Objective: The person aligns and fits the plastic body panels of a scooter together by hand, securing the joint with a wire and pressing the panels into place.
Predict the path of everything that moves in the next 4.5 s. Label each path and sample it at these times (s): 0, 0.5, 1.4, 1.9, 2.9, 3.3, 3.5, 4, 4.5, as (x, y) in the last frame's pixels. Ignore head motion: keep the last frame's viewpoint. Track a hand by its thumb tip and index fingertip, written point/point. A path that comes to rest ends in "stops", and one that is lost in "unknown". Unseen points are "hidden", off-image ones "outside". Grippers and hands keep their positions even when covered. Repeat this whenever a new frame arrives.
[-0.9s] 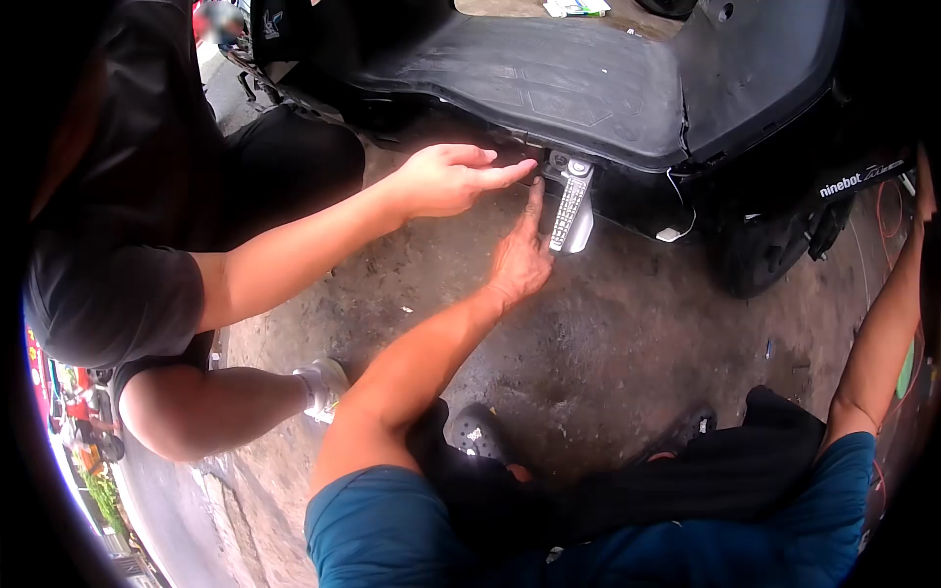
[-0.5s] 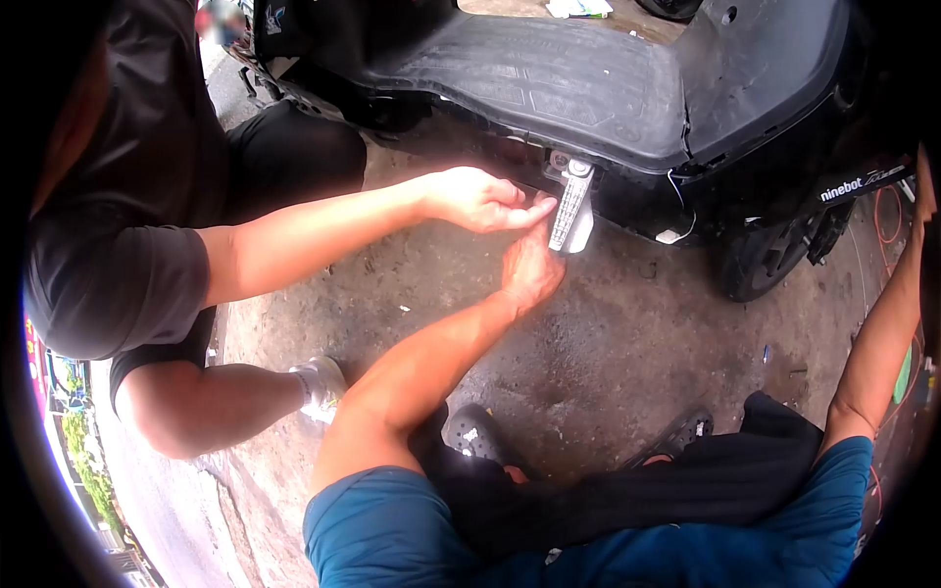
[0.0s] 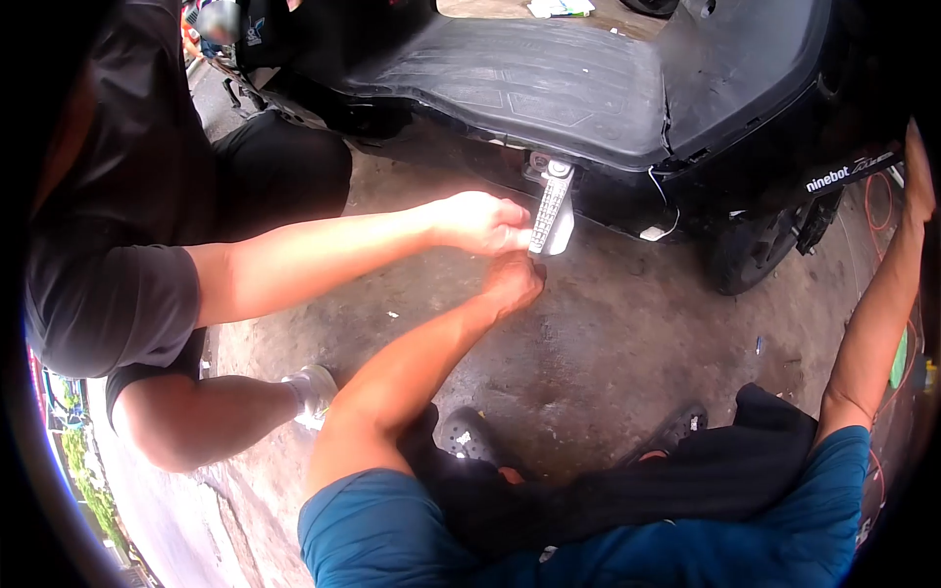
left hand: (536, 269)/(529, 259) (581, 280)/(591, 222) (525, 280)/(528, 251) (445, 172)/(412, 142) (535, 259)/(528, 257) (504, 153)/(489, 163) (502, 149)/(492, 158) (499, 249)/(494, 246) (531, 302)/(526, 289)

